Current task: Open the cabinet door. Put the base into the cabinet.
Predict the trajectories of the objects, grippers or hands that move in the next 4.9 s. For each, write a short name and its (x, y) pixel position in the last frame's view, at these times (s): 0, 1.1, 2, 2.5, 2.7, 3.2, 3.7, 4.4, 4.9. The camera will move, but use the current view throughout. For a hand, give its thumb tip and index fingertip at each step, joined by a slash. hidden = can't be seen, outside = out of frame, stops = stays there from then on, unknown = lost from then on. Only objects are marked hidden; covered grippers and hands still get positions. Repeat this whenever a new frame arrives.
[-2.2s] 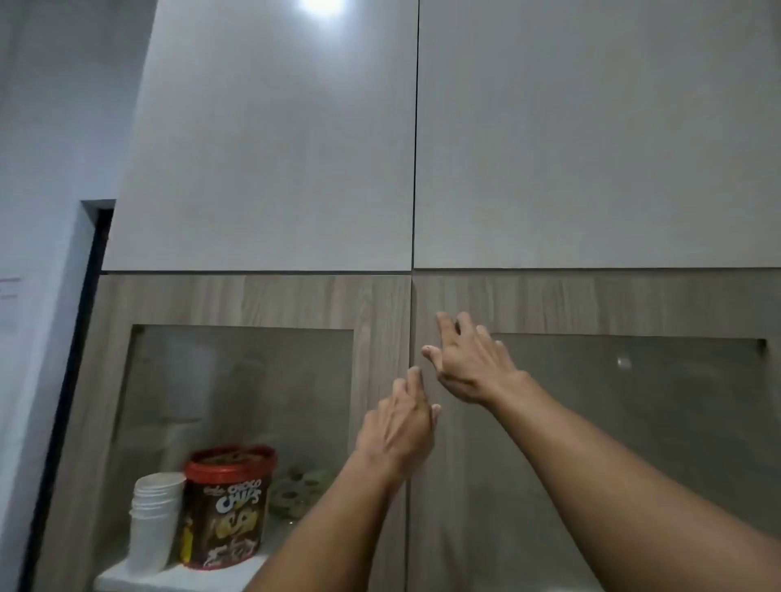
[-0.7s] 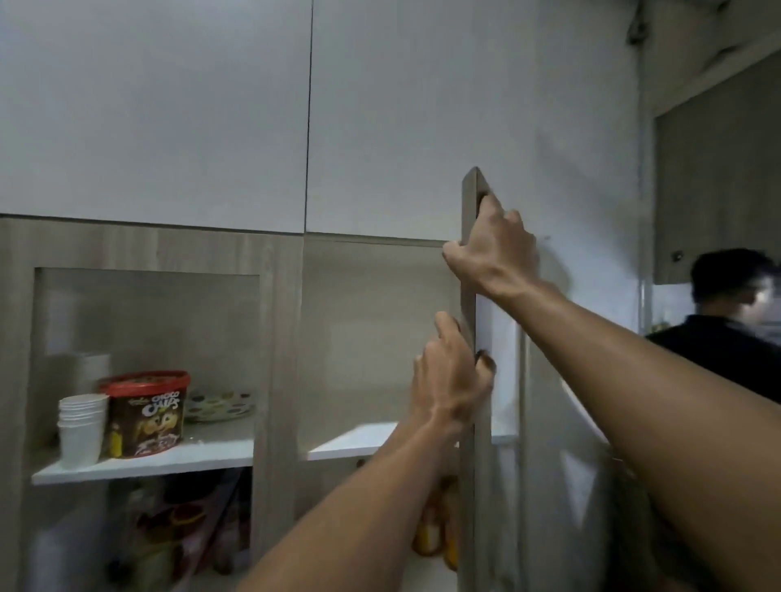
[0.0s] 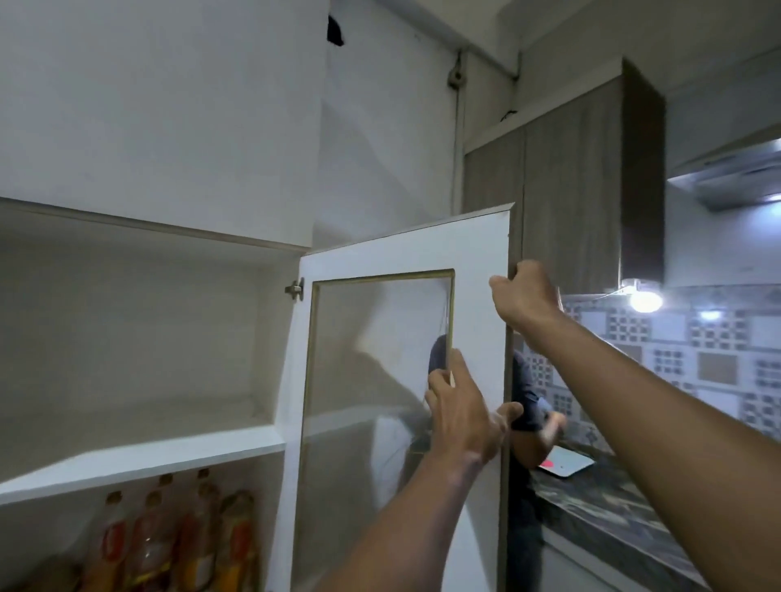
wooden cabinet door with glass panel: (397, 427) (293, 375) stops
round black kettle base: hidden hidden outside outside outside outside outside outside (4, 442)
left hand: (521, 402)/(459, 349) (79, 400)/(58, 344) unknown
right hand: (497, 276)/(501, 281) (148, 379)/(178, 351) outside outside outside outside outside outside outside

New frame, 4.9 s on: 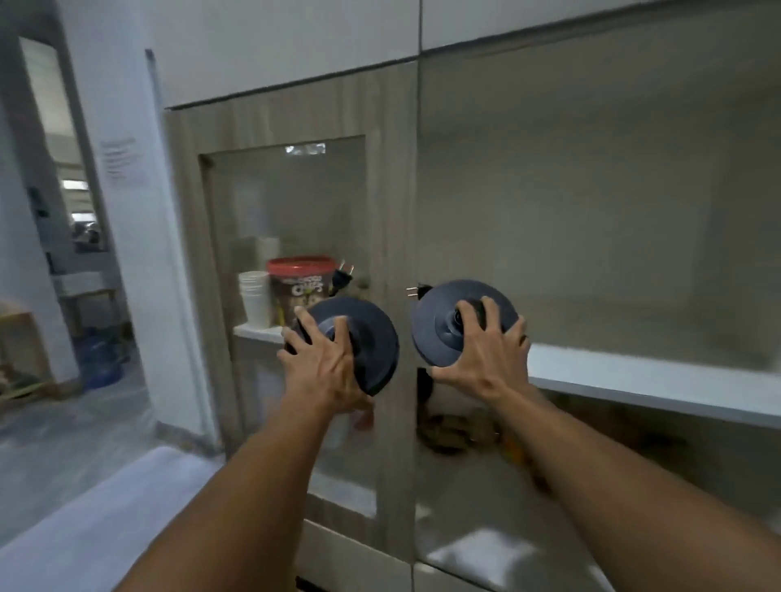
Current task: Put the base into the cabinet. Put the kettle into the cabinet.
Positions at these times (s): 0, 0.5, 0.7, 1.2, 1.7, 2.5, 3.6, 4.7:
round black kettle base: (349, 345) (533, 330) (547, 325) (540, 333) (539, 328) (531, 335) stops
round black kettle base: (464, 325) (652, 325) (647, 321) (627, 331) (625, 334) hidden hidden hidden
left hand: (376, 402)/(340, 315) (550, 373)/(530, 307) (572, 365)/(541, 303) (569, 350)/(526, 311) (564, 352)/(522, 307) (142, 398)/(64, 340) outside outside
right hand: (429, 370)/(460, 307) (608, 355)/(648, 304) (609, 344)/(645, 304) (591, 338)/(613, 322) (591, 348)/(627, 320) (194, 416)/(238, 352) outside outside

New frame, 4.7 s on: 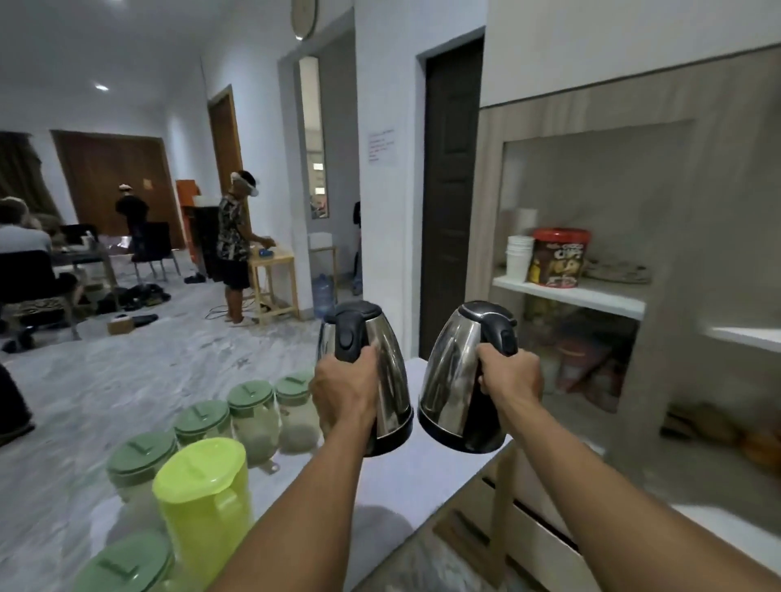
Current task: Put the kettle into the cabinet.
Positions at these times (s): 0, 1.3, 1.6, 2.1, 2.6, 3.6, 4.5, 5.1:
steel electric kettle with black handle: (365, 376) outside outside outside outside outside outside outside
steel electric kettle with black handle: (470, 376) outside outside outside outside outside outside outside
left hand: (365, 345)/(360, 361) outside outside outside outside outside outside outside
right hand: (478, 353)/(475, 365) outside outside outside outside outside outside outside

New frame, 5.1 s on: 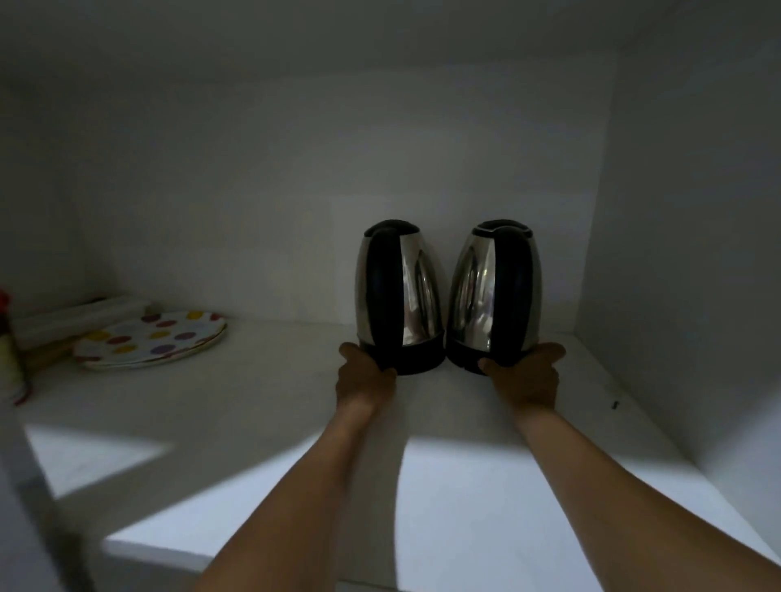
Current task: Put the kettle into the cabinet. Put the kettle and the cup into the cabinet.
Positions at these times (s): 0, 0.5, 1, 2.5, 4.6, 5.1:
lime-green plastic pitcher: hidden hidden hidden hidden (296, 344) (314, 286)
left hand: (388, 370)/(355, 353) (89, 519)/(5, 410) unknown
right hand: (482, 365)/(538, 355) (233, 471)/(298, 426) unknown

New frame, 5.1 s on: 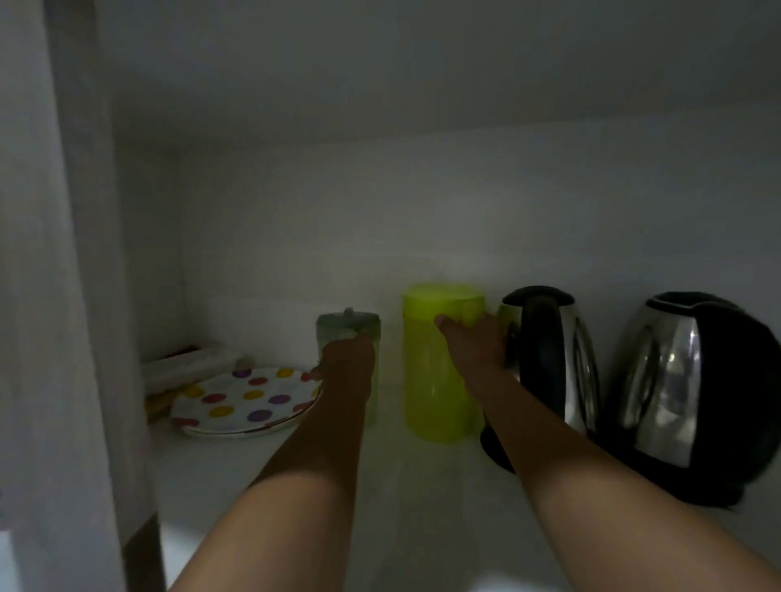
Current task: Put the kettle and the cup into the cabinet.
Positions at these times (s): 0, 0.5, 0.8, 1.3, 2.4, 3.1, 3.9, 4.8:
lime-green plastic pitcher: (443, 361) (437, 353) (442, 342) stops
translucent jug with green lid: hidden (357, 353) (357, 353) (353, 331) stops
right hand: (434, 312)/(466, 314) (433, 319)/(463, 323) (427, 356)/(455, 372) (460, 454)/(500, 413) unknown

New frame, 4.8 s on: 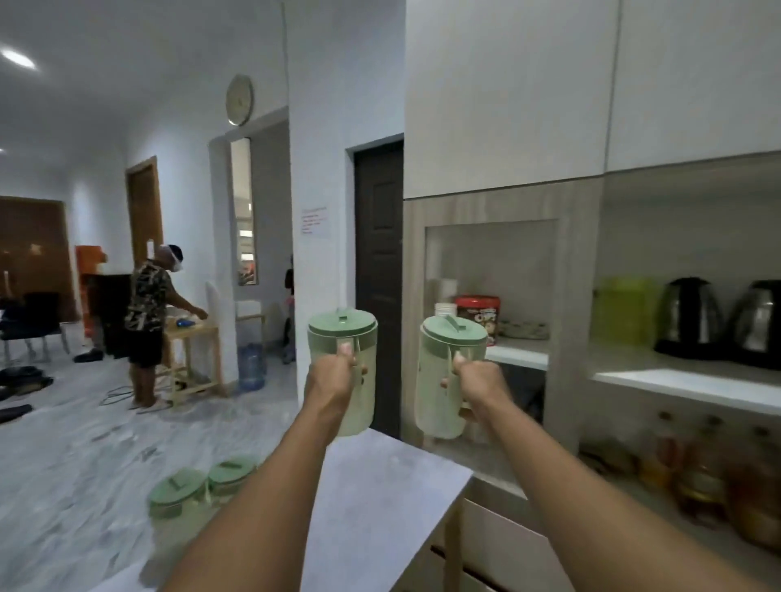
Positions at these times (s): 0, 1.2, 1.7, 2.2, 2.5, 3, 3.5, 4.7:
translucent jug with green lid: (342, 370) (607, 326) (585, 320) (569, 315) (567, 316) (567, 316) hidden hidden
translucent jug with green lid: (449, 375) (669, 329) (631, 323) (603, 318) (600, 319) (600, 319) hidden hidden
left hand: (344, 342)/(364, 359) (611, 308)/(619, 318) unknown
right hand: (458, 356)/(449, 371) (676, 312)/(669, 319) unknown

